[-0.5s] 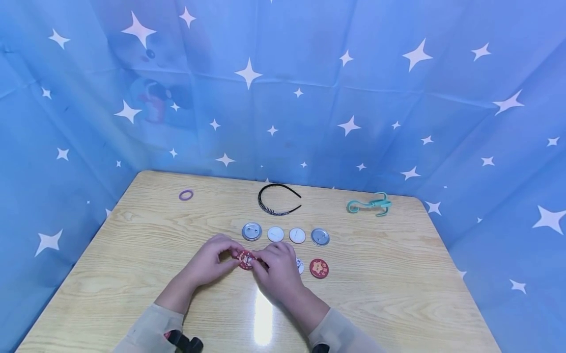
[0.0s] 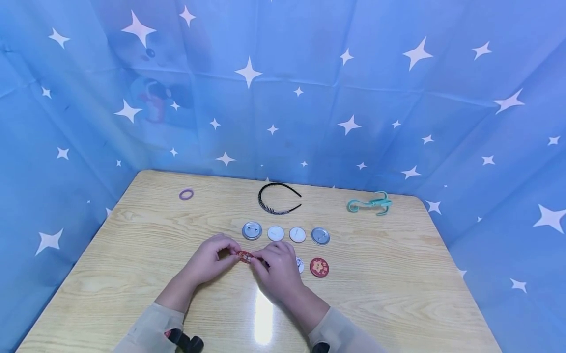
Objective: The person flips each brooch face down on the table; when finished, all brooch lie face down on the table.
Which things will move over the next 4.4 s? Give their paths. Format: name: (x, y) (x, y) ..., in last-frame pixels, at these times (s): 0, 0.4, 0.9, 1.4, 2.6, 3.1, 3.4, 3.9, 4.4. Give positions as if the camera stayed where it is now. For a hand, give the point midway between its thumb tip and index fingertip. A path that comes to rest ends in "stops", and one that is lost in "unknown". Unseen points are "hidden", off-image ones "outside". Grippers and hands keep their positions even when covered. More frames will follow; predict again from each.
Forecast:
left hand: (246, 257) (246, 257) (245, 258) (247, 259) (251, 257) (272, 259) stops
right hand: (257, 259) (257, 260) (259, 261) (259, 261) (280, 261) stops

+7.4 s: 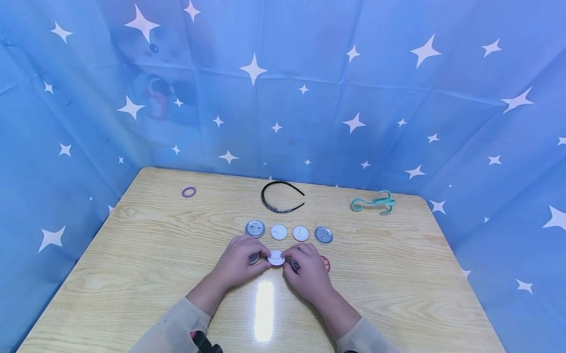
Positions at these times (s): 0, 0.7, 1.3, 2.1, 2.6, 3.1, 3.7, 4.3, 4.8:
left hand: (277, 262) (276, 259) (284, 261) (305, 262) stops
right hand: (290, 261) (291, 261) (292, 258) (310, 260) stops

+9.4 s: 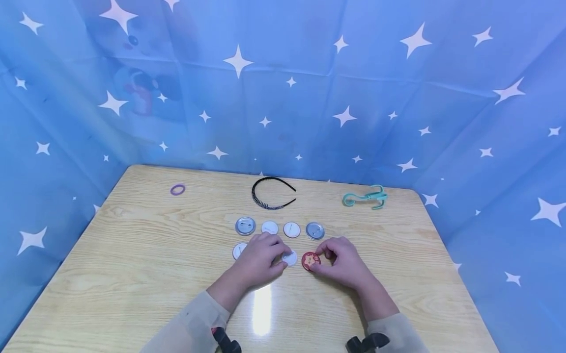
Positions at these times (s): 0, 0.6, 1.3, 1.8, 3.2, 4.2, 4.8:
left hand: (296, 258) (310, 257) (317, 257) (317, 256) (314, 255) (314, 257) (316, 261)

